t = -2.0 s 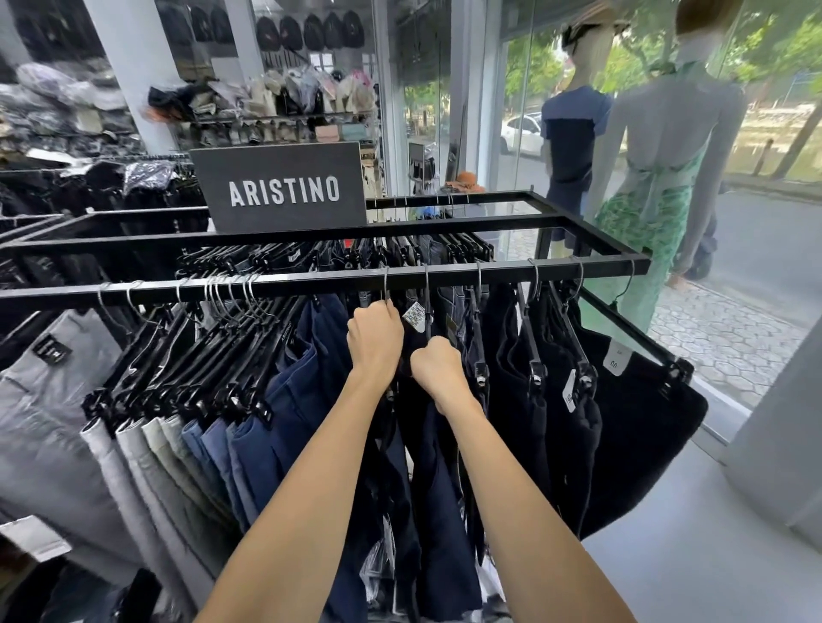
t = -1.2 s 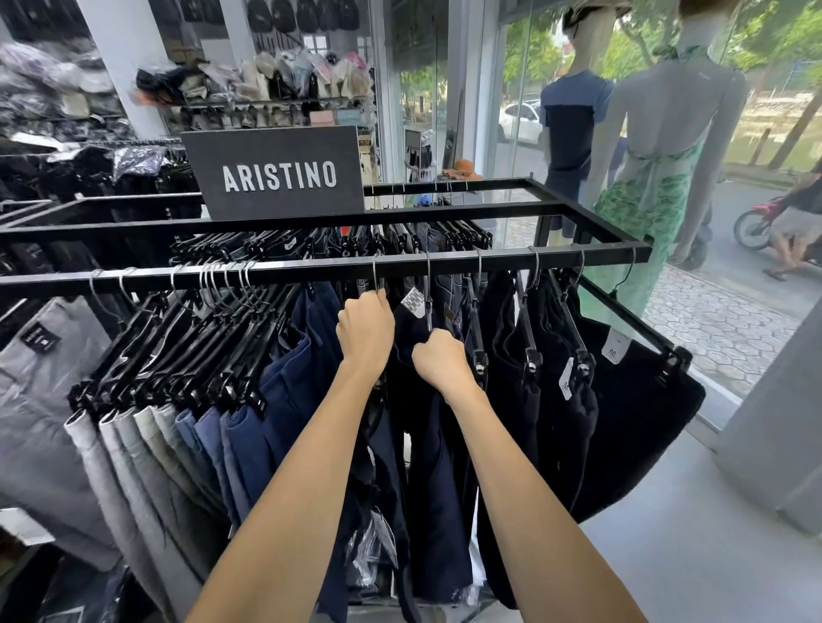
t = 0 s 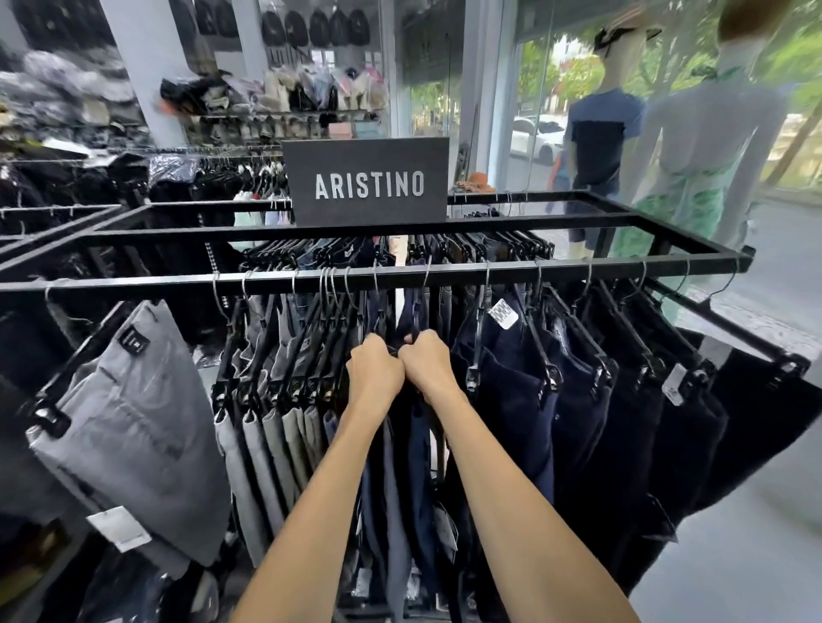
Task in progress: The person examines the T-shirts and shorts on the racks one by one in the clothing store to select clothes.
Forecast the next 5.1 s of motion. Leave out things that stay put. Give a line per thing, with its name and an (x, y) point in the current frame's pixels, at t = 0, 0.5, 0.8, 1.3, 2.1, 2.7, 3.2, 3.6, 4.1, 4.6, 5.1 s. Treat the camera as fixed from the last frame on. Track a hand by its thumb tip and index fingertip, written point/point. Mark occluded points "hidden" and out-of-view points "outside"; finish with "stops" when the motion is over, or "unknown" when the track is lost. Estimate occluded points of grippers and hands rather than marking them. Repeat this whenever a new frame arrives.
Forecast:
blue shorts: (420, 475) (467, 479) (473, 479) (466, 481) (458, 460) stops
gray-blue shorts: (392, 488) (427, 491) (437, 487) (431, 491) (409, 508) (395, 473) stops
slate blue shorts with green label: hidden hidden hidden hidden hidden (346, 472) (352, 382) (370, 467) (382, 476) stops
slate blue shorts: hidden hidden hidden hidden hidden hidden (300, 479) (326, 454) (334, 450) (330, 458) (336, 457)
left hand: (384, 358)/(385, 358) (416, 361)/(400, 334) (419, 364)/(400, 333) (413, 364)/(401, 345) (353, 351)/(345, 341) (284, 360)/(281, 337) (288, 340)/(284, 326) (324, 358)/(305, 343) (326, 362)/(316, 353) (322, 374)/(306, 344) (327, 372)/(313, 350)
right hand: (407, 355)/(405, 348) (449, 363)/(450, 343) (451, 364)/(450, 346) (447, 365)/(449, 341) (366, 337)/(371, 325) (293, 353)/(300, 361) (309, 334)/(312, 342) (345, 361)/(358, 356) (361, 362)/(369, 353) (361, 372)/(374, 349) (353, 369)/(368, 346)

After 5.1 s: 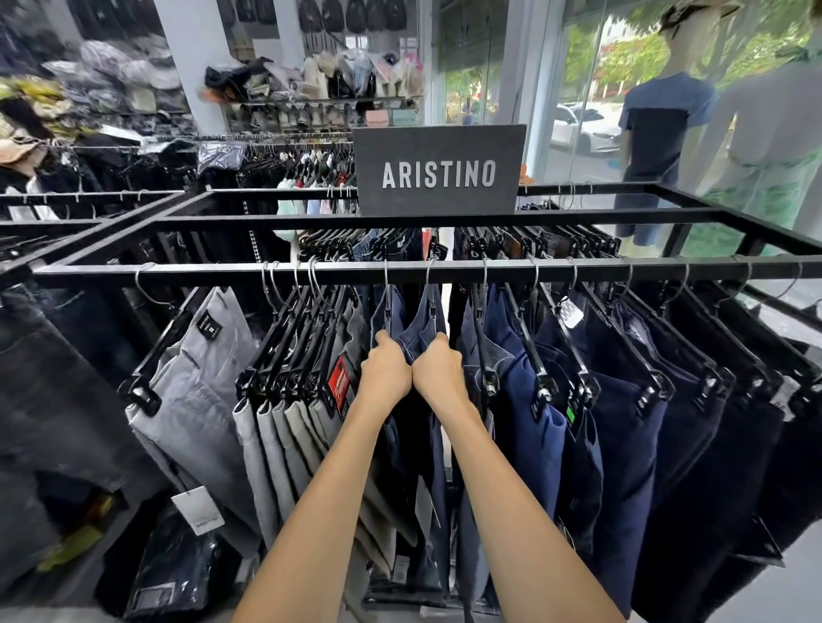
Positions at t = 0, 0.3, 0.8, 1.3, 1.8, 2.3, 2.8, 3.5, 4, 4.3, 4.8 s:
slate blue shorts with green label: (434, 475) (437, 478) (425, 432) stops
slate blue shorts: (396, 450) (396, 447) (364, 405) stops
olive shorts: hidden hidden (311, 462) (297, 462) (251, 454) (214, 454) (293, 458) (321, 454) (335, 454) (341, 451) (332, 448)
khaki shorts: hidden hidden hidden hidden (243, 480) (192, 467) (271, 465) (293, 461) (310, 463) (321, 467) (305, 460)
left hand: (400, 365)/(383, 343) (392, 328)/(373, 309) (292, 345)/(299, 342) (274, 348)/(284, 336) (229, 346)/(241, 339) (198, 341)/(204, 343) (253, 339)/(261, 340) (306, 303)/(303, 317) (301, 330)/(303, 312) (309, 330)/(306, 332) (307, 323)/(298, 331)
right hand: (427, 364)/(439, 341) (429, 346)/(457, 320) (311, 335)/(323, 331) (298, 350)/(295, 360) (245, 337)/(241, 352) (227, 353)/(221, 363) (303, 352)/(293, 357) (320, 357)/(332, 355) (331, 364)/(342, 353) (327, 363)/(340, 354) (332, 353)/(348, 347)

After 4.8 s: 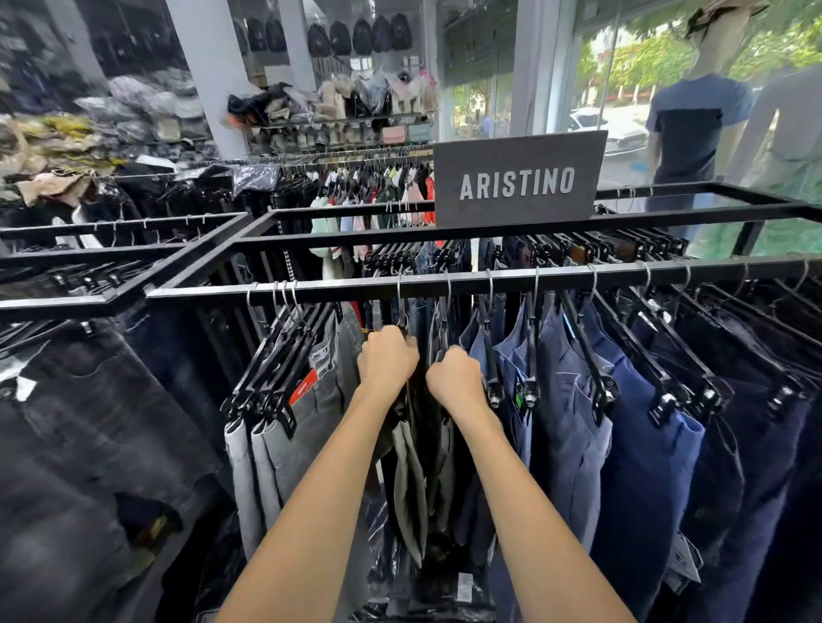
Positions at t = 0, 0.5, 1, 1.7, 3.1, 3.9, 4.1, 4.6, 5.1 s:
olive shorts: (443, 462) (424, 501) (434, 461) stops
khaki shorts: (408, 475) (377, 492) (377, 468) stops
gray-green shorts with red tag: (315, 424) (322, 466) (305, 507) (237, 499) (344, 505) (339, 498) (343, 464) stops
gray shorts: hidden (283, 536) (252, 535) (159, 527) (288, 518) (289, 518) (215, 527) (172, 497) (172, 497)
light gray shorts: hidden hidden hidden hidden (195, 470) (195, 514) (201, 502) (190, 518) (213, 515)
light gray shorts with white tag: (285, 422) (285, 422) (285, 422) (285, 422) (285, 422) (208, 473) (186, 487) (158, 485) (174, 484)
left hand: (408, 336)/(395, 344) (280, 334)/(298, 317) (281, 370)/(290, 364) (213, 368)/(223, 368) (308, 380)/(298, 350) (209, 315)/(229, 301) (204, 353)/(203, 350) (182, 356)/(204, 358) (183, 358)/(207, 353)
right hand: (440, 365)/(449, 359) (381, 295)/(410, 266) (284, 368)/(298, 366) (250, 360)/(248, 371) (350, 375)/(353, 369) (326, 334)/(345, 335) (227, 316)/(238, 307) (203, 366)/(213, 378) (253, 366)/(255, 374)

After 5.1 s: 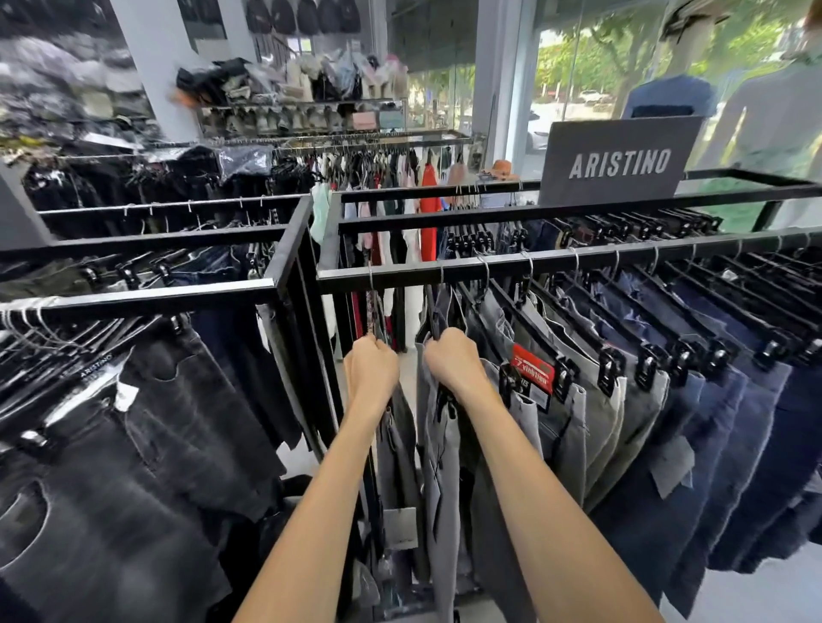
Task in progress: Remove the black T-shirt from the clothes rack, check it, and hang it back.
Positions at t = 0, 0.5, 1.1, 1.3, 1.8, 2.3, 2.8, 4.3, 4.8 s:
gray shorts: (507, 475) (507, 475) (507, 475) (507, 475) (551, 527) hidden hidden hidden hidden
light gray shorts: (443, 495) (450, 494) (455, 491) (456, 496) (473, 522) hidden hidden hidden hidden
light gray shorts with white tag: (398, 469) (414, 476) (421, 470) (414, 471) (411, 473) hidden hidden hidden hidden
left hand: (373, 340)/(383, 334) (393, 346)/(396, 343) (397, 347)/(389, 335) (397, 349)/(377, 333) (465, 326)/(443, 278) (800, 388)/(758, 333) outside unknown
right hand: (439, 344)/(435, 353) (429, 357)/(438, 346) (435, 356)/(440, 347) (433, 345)/(438, 354) (529, 316)/(516, 313) (791, 381)/(786, 362) outside unknown

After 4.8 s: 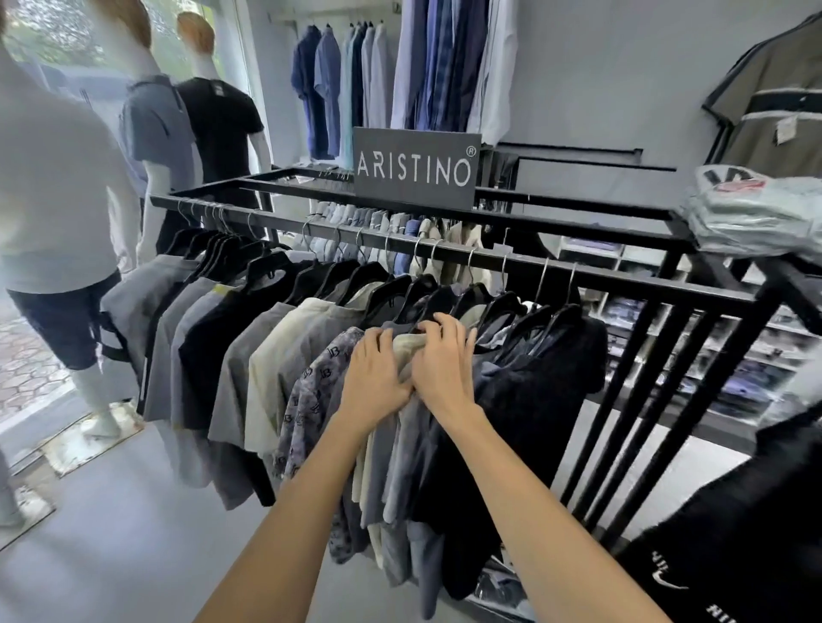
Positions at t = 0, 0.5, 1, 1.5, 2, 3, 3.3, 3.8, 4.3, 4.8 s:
black patterned T-shirt: (533, 424) (558, 422) (561, 477) (642, 522) (653, 533) (588, 370) stops
slate blue T-shirt: hidden (434, 515) (477, 498) (528, 439) (522, 471) (495, 432) stops
left hand: (413, 372)/(393, 339) (484, 379)/(467, 355) (531, 377)/(525, 365) (659, 391)/(662, 381) (604, 370)/(606, 356) (441, 404)/(426, 379) (365, 368)/(335, 348) (257, 362)/(241, 350) (207, 339)/(192, 326) (190, 306)/(203, 305)
right hand: (428, 351)/(423, 327) (500, 373)/(536, 332) (584, 400)/(623, 367) (657, 405)/(691, 390) (651, 397)/(673, 358) (431, 347)/(481, 341) (387, 345)/(413, 312) (328, 341)/(332, 325) (224, 305)/(233, 296) (210, 295)/(258, 286)

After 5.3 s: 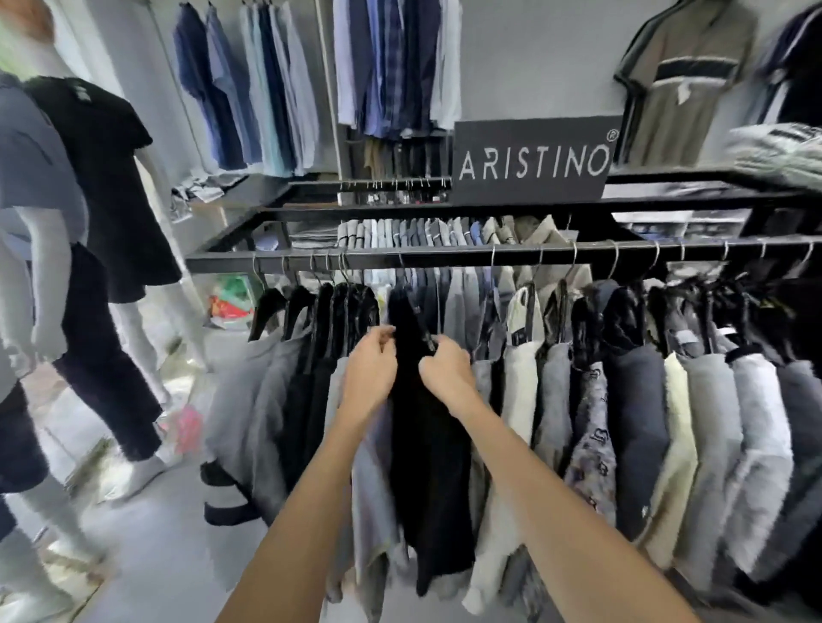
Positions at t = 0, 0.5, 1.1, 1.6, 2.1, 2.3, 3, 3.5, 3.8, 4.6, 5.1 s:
black RELOAD T-shirt on hanger: (430, 456) (518, 509) (818, 580) outside outside outside outside (818, 421) (821, 437) outside outside
slate blue T-shirt: (790, 462) (790, 462) (790, 462) (790, 462) (790, 462) (790, 462) (790, 462) (790, 462) (790, 462) outside outside
left hand: (388, 340)/(393, 330) (539, 326)/(514, 319) outside outside outside outside outside outside outside (746, 291)/(746, 286) (550, 343)/(520, 324)
right hand: (429, 363)/(431, 338) (640, 408)/(617, 374) outside outside outside outside outside outside outside (800, 289)/(785, 280) (575, 357)/(584, 323)

